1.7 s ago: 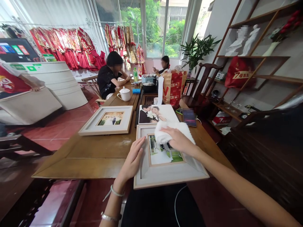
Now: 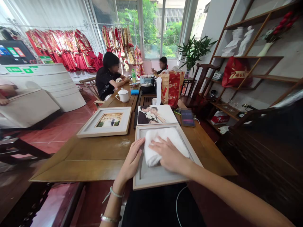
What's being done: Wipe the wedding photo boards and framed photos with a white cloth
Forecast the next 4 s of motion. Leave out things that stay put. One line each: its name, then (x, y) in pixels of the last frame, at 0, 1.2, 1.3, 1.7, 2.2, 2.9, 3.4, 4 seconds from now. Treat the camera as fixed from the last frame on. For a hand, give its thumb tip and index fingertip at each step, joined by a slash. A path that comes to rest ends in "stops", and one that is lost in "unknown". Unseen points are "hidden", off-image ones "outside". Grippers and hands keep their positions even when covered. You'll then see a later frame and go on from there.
white folded cloth: (165, 144) (175, 167) (181, 176) (190, 157) (189, 152) (175, 123) (193, 189) (170, 134)
right hand: (165, 158)/(148, 146) (184, 183)/(158, 173) (191, 191)/(166, 180) (195, 159)/(184, 152) (196, 165)/(181, 151) (182, 133)/(172, 122) (217, 201)/(184, 192) (176, 145)/(160, 134)

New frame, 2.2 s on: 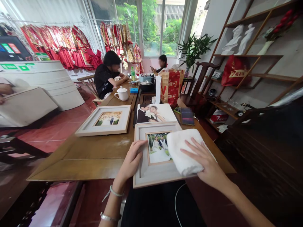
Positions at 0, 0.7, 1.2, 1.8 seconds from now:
white folded cloth: (188, 151) (175, 122) (192, 188) (169, 132)
right hand: (195, 163)/(180, 150) (181, 132)/(171, 121) (216, 199)/(183, 191) (176, 144)/(159, 133)

